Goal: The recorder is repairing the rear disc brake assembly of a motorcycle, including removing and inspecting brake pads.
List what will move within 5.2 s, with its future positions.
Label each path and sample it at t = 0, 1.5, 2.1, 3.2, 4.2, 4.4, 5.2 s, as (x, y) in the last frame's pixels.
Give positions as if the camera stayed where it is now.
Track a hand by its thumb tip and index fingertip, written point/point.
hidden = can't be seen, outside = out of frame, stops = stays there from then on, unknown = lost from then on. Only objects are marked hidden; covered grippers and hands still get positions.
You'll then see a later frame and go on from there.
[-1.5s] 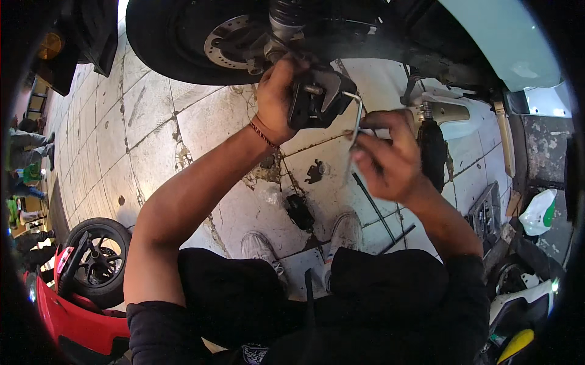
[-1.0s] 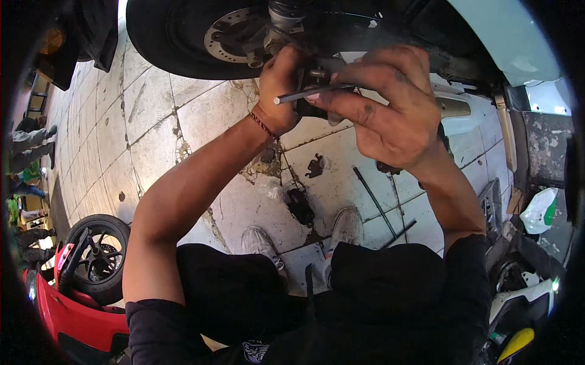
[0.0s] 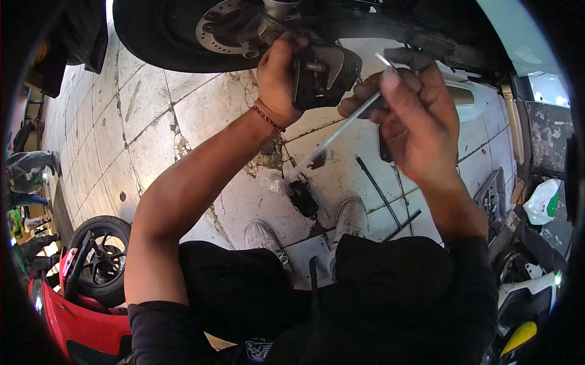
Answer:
black brake caliper: (324, 77) (319, 78) (319, 81) (326, 76) (313, 80) (310, 81) (304, 84)
silver hex key: (346, 126) (344, 139) (384, 74) (373, 46) (368, 116) (390, 90) (355, 91)
right hand: (394, 75)/(381, 54) (363, 107)/(365, 83) (393, 49)/(399, 41) (387, 63)/(382, 31) (383, 89)/(374, 64) (373, 92)/(361, 61) (359, 100)/(360, 81)

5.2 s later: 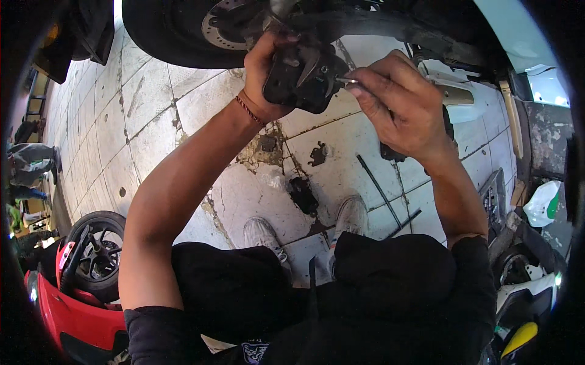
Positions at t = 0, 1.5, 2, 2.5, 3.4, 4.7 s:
black brake caliper: (303, 78) (303, 72) (299, 73) (295, 75) (296, 75) (329, 35)
silver hex key: (352, 82) (353, 70) (337, 77) (339, 73) (332, 73) (350, 181)
left hand: (285, 32)/(317, 33) (264, 21)/(312, 18) (268, 21)/(313, 24) (273, 22)/(313, 21) (265, 22)/(313, 27) outside
right hand: (355, 91)/(357, 72) (356, 81)/(360, 65) (356, 80)/(350, 64) (348, 80)/(345, 66) (337, 79)/(351, 80) (342, 89)/(365, 50)

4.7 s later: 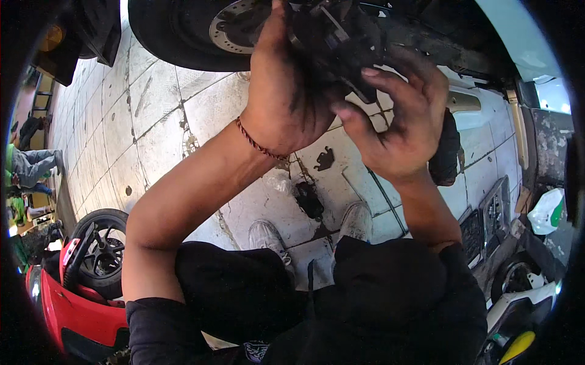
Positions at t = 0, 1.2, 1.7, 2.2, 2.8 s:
black brake caliper: (334, 46) (309, 43) (298, 89) (255, 91) (259, 87)
black brake pad set: (309, 201) (309, 201) (309, 201) (309, 201) (332, 179)
left hand: outside/(359, 6) (256, 11)/(321, 7) (259, 47)/(303, 42) (228, 66)/(251, 58) (247, 67)/(260, 59)
right hand: (346, 100)/(370, 61) (342, 90)/(338, 63) (348, 143)/(346, 128) (337, 196)/(347, 174) (341, 202)/(335, 161)

